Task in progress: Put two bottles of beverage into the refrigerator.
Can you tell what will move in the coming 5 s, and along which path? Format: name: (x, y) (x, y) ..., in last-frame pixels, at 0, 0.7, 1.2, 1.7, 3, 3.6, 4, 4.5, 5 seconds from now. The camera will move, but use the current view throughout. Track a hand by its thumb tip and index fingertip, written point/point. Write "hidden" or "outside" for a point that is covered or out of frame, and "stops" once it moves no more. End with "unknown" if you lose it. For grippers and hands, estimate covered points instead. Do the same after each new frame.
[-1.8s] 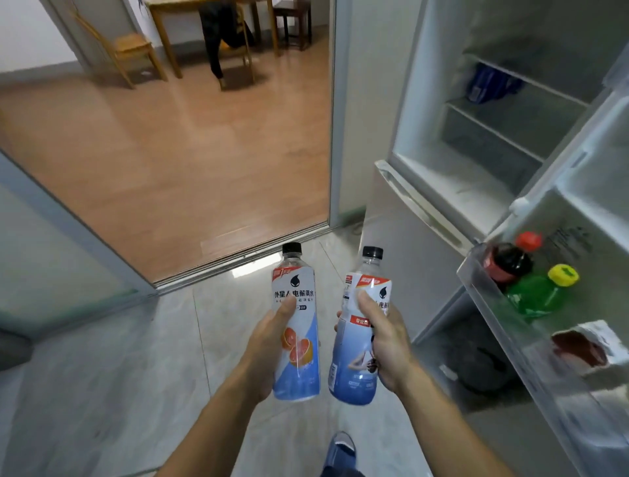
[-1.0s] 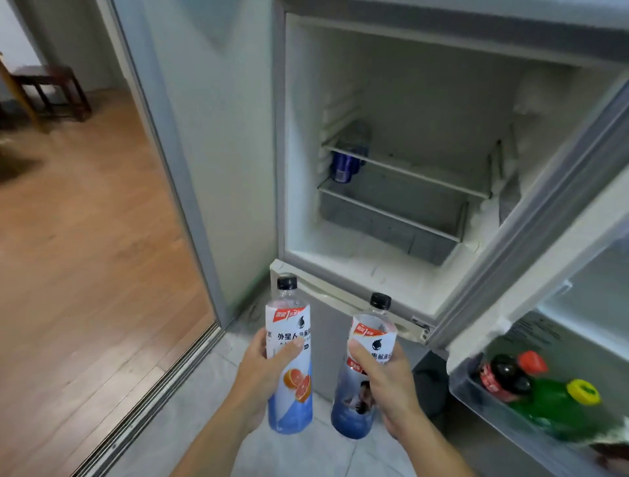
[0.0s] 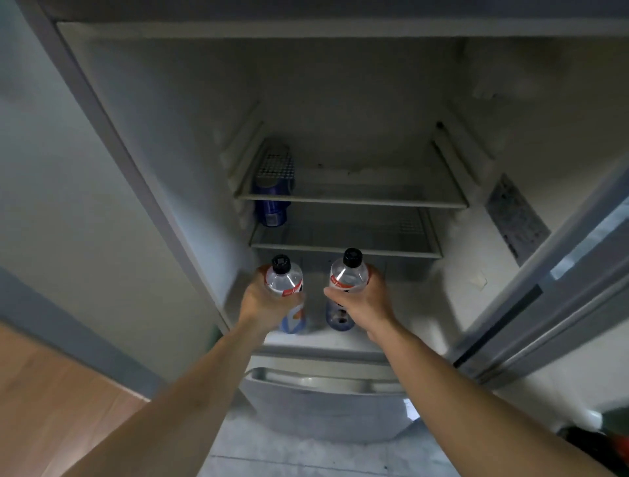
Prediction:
grapefruit-label electrolyte drink bottle: (287, 295) (290, 292) (274, 314) (287, 340) (299, 218) (302, 196) (302, 194) (304, 200) (304, 200)
blue electrolyte drink bottle with person on label: (346, 292) (339, 292) (350, 309) (337, 344) (327, 219) (330, 192) stops
left hand: (305, 293)/(283, 275) (310, 249)/(295, 264) (279, 316)/(273, 300) (288, 345)/(294, 360) (294, 251)/(302, 232) (302, 240)/(303, 201) (306, 240)/(303, 204) (308, 269)/(311, 253) (370, 339)/(366, 348)
right hand: (325, 293)/(342, 273) (323, 233)/(336, 260) (351, 301)/(353, 309) (329, 346)/(329, 368) (316, 254)/(331, 230) (326, 220)/(336, 210) (328, 226)/(333, 209) (328, 245)/(331, 231) (417, 356)/(420, 383)

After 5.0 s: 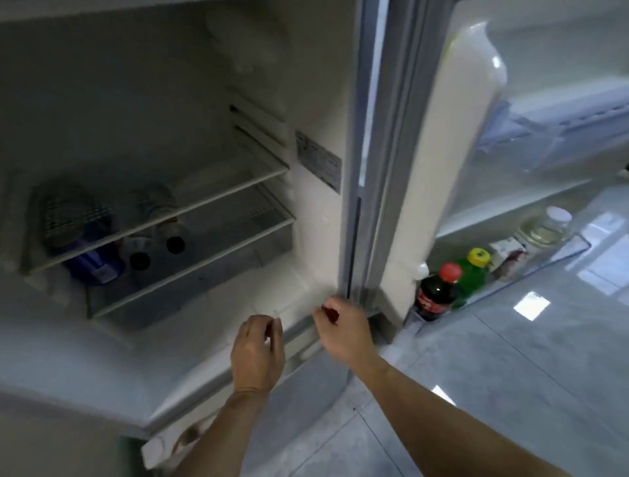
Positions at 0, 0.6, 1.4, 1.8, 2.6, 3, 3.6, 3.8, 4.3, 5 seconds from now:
large clear Pepsi bottle with blue cap: hidden hidden hidden (511, 153) (511, 153) (511, 153) (511, 153) (511, 153) (520, 149) (542, 133)
left hand: (272, 321)/(274, 331) (467, 461)/(466, 467) unknown
right hand: (315, 308)/(328, 326) outside unknown

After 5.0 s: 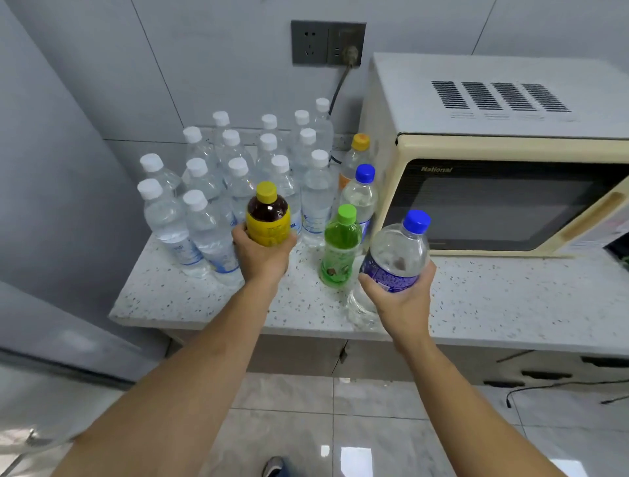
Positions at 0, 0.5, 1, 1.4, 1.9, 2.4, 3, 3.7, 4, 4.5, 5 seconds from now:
yellow-label iced tea bottle: (268, 226) (269, 327) outside outside outside outside outside outside outside outside outside
large clear Pepsi bottle with blue cap: (390, 270) (382, 285) (251, 420) outside outside outside outside outside outside outside outside
left hand: (298, 231)/(253, 220) (297, 331)/(269, 303) outside outside outside outside outside outside outside outside outside
right hand: (360, 279)/(407, 251) (353, 301)/(404, 264) outside/(241, 407) outside outside outside outside outside outside outside outside

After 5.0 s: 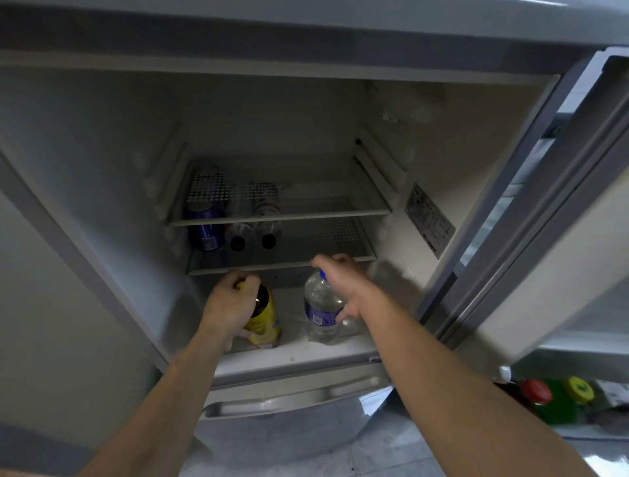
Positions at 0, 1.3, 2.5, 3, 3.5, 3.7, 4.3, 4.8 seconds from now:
yellow-label iced tea bottle: (258, 315) (266, 354) (302, 238) (299, 216) (297, 214) (298, 215) (296, 223) (296, 223)
large clear Pepsi bottle with blue cap: (323, 307) (337, 365) (343, 254) (330, 223) (329, 218) (330, 220) stops
left hand: (255, 275)/(260, 274) (256, 369)/(250, 375) (306, 293)/(311, 275) (301, 264)/(314, 233) (304, 267)/(313, 226) (305, 275)/(306, 233) (313, 312)/(318, 297) (387, 454)/(386, 451)
right hand: (309, 259)/(320, 264) (330, 376)/(341, 378) (339, 284)/(362, 256) (328, 259)/(345, 221) (331, 259)/(343, 216) (331, 255)/(344, 215) (347, 303)/(347, 288) outside

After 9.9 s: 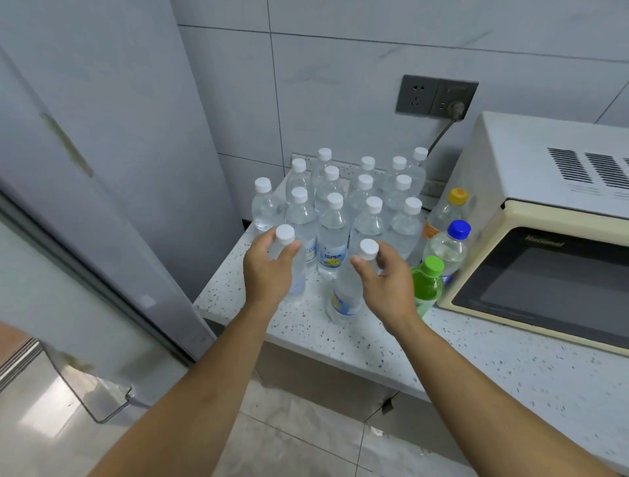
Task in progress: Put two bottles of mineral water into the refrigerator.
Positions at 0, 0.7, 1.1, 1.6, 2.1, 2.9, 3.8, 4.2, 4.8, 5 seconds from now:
clear water bottle with white cap: (288, 264) (301, 271) (294, 312) (296, 414) outside outside outside outside outside outside
clear water bottle with white cap: (352, 282) (352, 281) (367, 309) (379, 384) outside outside outside outside outside outside
left hand: (296, 242)/(287, 232) (319, 288)/(296, 270) (308, 331)/(296, 311) (291, 439)/(334, 443) outside outside outside outside outside outside
right hand: (353, 256)/(359, 247) (327, 298)/(354, 274) (339, 325)/(359, 303) (388, 389)/(367, 384) outside outside outside outside outside outside

